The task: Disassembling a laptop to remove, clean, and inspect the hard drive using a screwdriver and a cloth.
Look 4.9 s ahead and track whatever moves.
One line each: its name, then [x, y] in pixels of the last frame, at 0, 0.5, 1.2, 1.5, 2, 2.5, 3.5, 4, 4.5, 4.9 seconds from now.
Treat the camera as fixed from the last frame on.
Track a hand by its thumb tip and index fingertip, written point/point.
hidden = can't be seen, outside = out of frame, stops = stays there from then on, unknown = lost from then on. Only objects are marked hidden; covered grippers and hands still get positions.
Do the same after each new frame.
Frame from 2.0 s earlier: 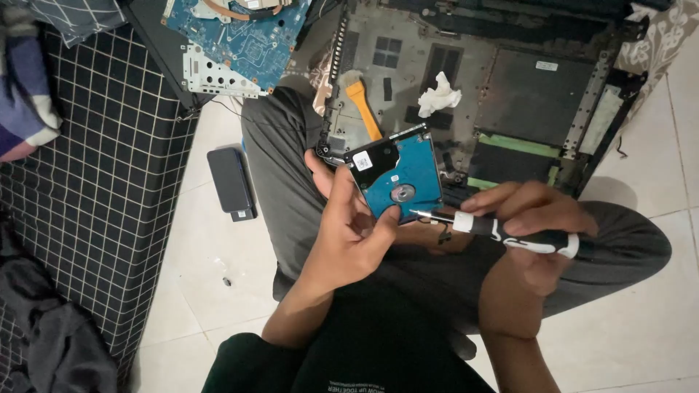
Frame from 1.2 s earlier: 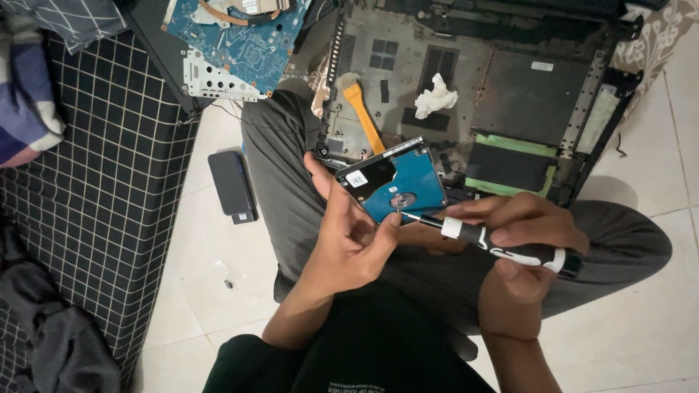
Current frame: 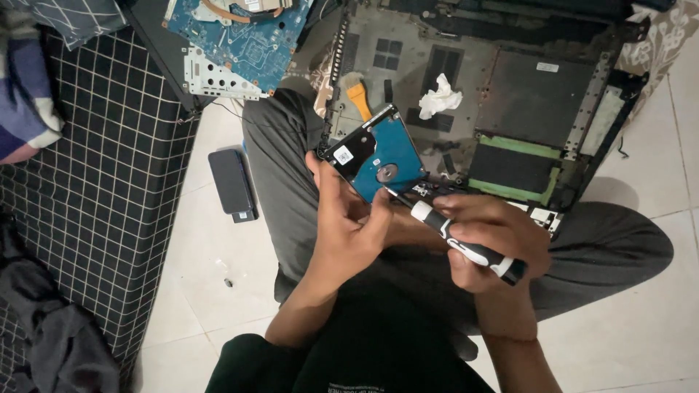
blue and silver hard drive: [376, 158] [374, 159] [374, 159] [373, 157] [360, 152] [341, 127] [338, 127] [344, 129] [342, 141] [341, 139]
black and white screwdriver: [459, 237] [463, 238] [464, 240] [461, 241] [444, 232] [401, 197] [394, 200] [397, 196] [402, 198] [393, 211]
left hand: [383, 193]/[336, 136] [380, 199]/[332, 139] [381, 200]/[331, 141] [382, 199]/[331, 141] [369, 190]/[321, 140] [346, 161]/[322, 126] [341, 154]/[338, 139] [346, 154]/[344, 123] [341, 166]/[340, 147] [339, 165]/[338, 146]
right hand: [449, 252]/[452, 229] [454, 253]/[456, 230] [454, 254]/[457, 230] [451, 260]/[452, 235] [437, 255]/[439, 235] [395, 208]/[401, 187] [392, 209]/[397, 192] [386, 208]/[403, 191] [398, 202]/[406, 200] [386, 216]/[392, 206]

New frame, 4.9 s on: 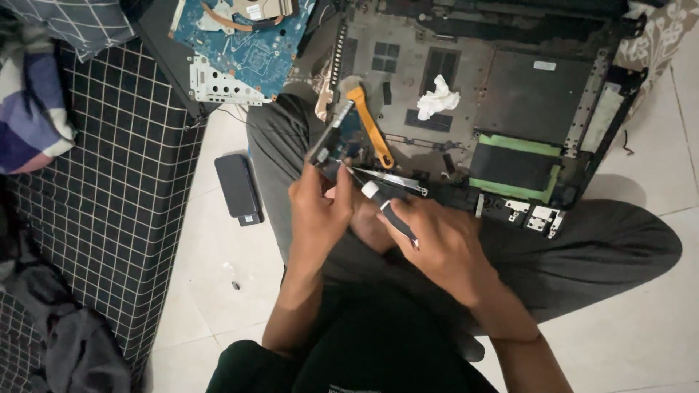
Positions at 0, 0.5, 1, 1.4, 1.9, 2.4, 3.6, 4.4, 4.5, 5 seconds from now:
blue and silver hard drive: [339, 142] [325, 140] [338, 139] [342, 130] [365, 137] [357, 130] [380, 167] [391, 180] stops
black and white screwdriver: [391, 212] [386, 203] [392, 201] [393, 204] [422, 188] [396, 200] [469, 241] [489, 253] [489, 254] [479, 259]
left hand: [337, 168]/[336, 149] [327, 167]/[322, 149] [335, 162]/[331, 127] [341, 163]/[335, 131] [362, 159]/[370, 118] [348, 157]/[356, 121] [378, 212]/[368, 149] [383, 225]/[383, 154] stops
right hand: [385, 216]/[390, 206] [381, 209]/[390, 196] [384, 202]/[388, 184] [382, 206]/[394, 194] [406, 188]/[424, 168] [381, 202]/[387, 193] [461, 255]/[472, 228] [494, 260]/[504, 238] [490, 264]/[501, 239] [479, 275]/[487, 247]

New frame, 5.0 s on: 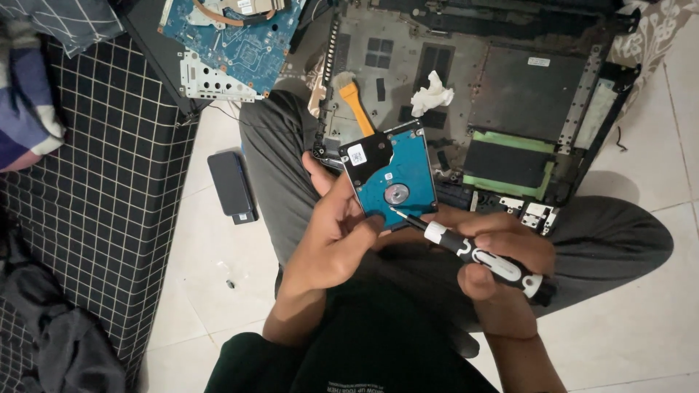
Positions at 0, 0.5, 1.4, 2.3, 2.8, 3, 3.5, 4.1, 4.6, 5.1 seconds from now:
blue and silver hard drive: [390, 177] [392, 179] [389, 173] [387, 162] [381, 162] [358, 162] [340, 158] [345, 165] [364, 170] [402, 187]
black and white screwdriver: [476, 255] [477, 260] [469, 263] [463, 248] [469, 237] [585, 240] [647, 119] [645, 118] [637, 158] [463, 193]
left hand: [376, 220]/[384, 146] [379, 222]/[386, 149] [387, 215]/[382, 150] [391, 205]/[389, 186] [373, 195]/[356, 147] [362, 184]/[356, 158] [340, 187]/[334, 153] [344, 192]/[339, 155] [358, 195]/[362, 166] [376, 210]/[387, 149]
right hand: [476, 271]/[485, 243] [474, 275]/[485, 252] [462, 284]/[476, 252] [440, 264]/[469, 233] [443, 238]/[472, 219] [654, 245]/[579, 235] [664, 110]/[653, 108] [663, 109]/[648, 102] [657, 160]/[686, 147] [469, 206]/[498, 179]

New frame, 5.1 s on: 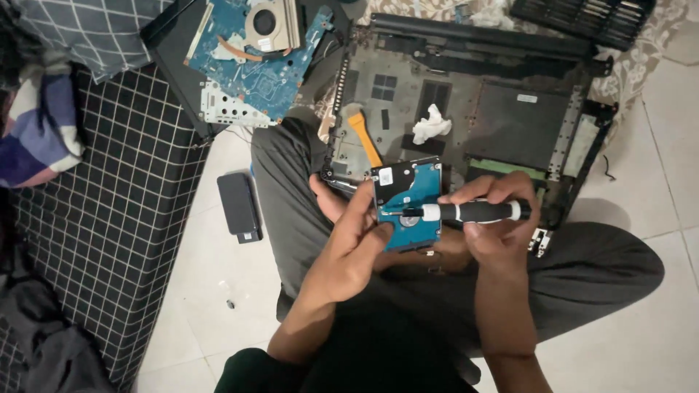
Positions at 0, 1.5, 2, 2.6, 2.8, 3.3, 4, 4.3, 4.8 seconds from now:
blue and silver hard drive: [407, 204] [413, 214] [412, 220] [413, 223] [417, 223] [430, 236] stops
black and white screwdriver: [464, 212] [473, 225] [488, 242] [489, 247] [493, 248] [499, 270] [491, 271] [493, 269] [494, 266]
left hand: [383, 226]/[394, 169] [382, 225]/[399, 181] [384, 228]/[400, 214] [387, 230]/[395, 229] [389, 231]/[409, 209] [396, 249]/[417, 214] [393, 252]/[415, 218] [395, 253]/[417, 215] [395, 253]/[419, 209]
right hand: [470, 224]/[497, 200] [474, 236]/[507, 216] [484, 255]/[521, 232] [479, 263]/[521, 240] [483, 264]/[524, 239] [498, 311]/[537, 261] [485, 295]/[534, 265] [486, 300]/[533, 258] [501, 279]/[534, 253]

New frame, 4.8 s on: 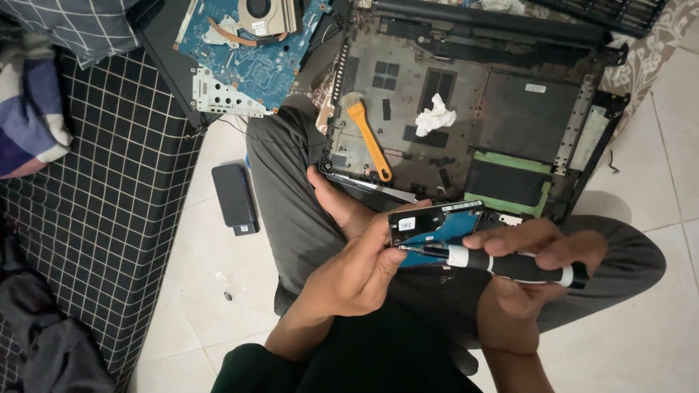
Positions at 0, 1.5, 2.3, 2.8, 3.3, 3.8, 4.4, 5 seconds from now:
blue and silver hard drive: [435, 234] [442, 239] [416, 219] [416, 218] [416, 228] [458, 261] [459, 276] [448, 272]
black and white screwdriver: [500, 264] [512, 272] [546, 246] [537, 247] [545, 253] [518, 260] [532, 301] [521, 303]
left hand: [398, 252]/[422, 205] [403, 250]/[431, 209] [386, 222]/[407, 185] [383, 220]/[406, 185] [384, 224]/[407, 194] [402, 286]/[446, 253] [424, 281]/[430, 288] [400, 262]/[427, 287]
right hand: [506, 278]/[542, 252] [556, 290]/[563, 264] [565, 267]/[590, 243] [541, 261]/[581, 242] [557, 270]/[592, 244] [473, 274]/[478, 228] [476, 279]/[482, 262] [473, 272]/[467, 270]

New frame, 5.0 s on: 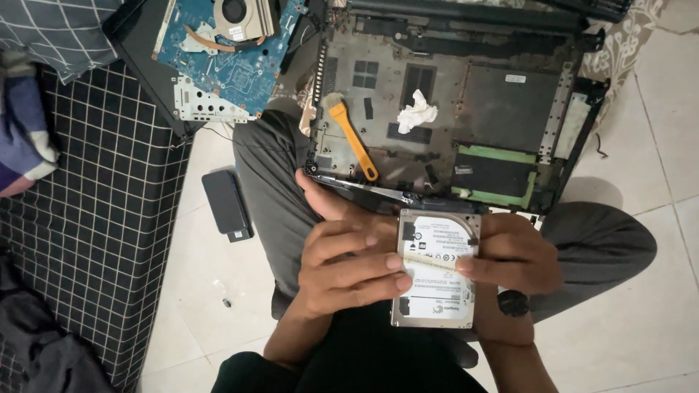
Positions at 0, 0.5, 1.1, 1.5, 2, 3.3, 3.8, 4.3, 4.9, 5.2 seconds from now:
blue and silver hard drive: [436, 270] [442, 283] [443, 282] [443, 285] [441, 283] [426, 271] [431, 229] stops
black and white screwdriver: [510, 297] [517, 324] [511, 331] [511, 335] [498, 343] [483, 326] [492, 260] [496, 249] [506, 240] [504, 239]
left hand: [388, 262]/[415, 286] [400, 281]/[403, 301] [392, 280]/[390, 291] [390, 283]/[389, 293] [384, 267]/[383, 283] [380, 256]/[376, 254] [396, 235]/[388, 215] [400, 230]/[397, 212] [402, 233]/[403, 205] [401, 233]/[402, 205]
right hand: [462, 268]/[455, 267] [461, 297]/[468, 285] [469, 302]/[471, 288] [479, 307]/[468, 292] [463, 300]/[464, 294] [461, 285]/[452, 270] [439, 230]/[458, 246] [442, 228]/[452, 235] [453, 220]/[459, 226] [451, 220]/[461, 228]

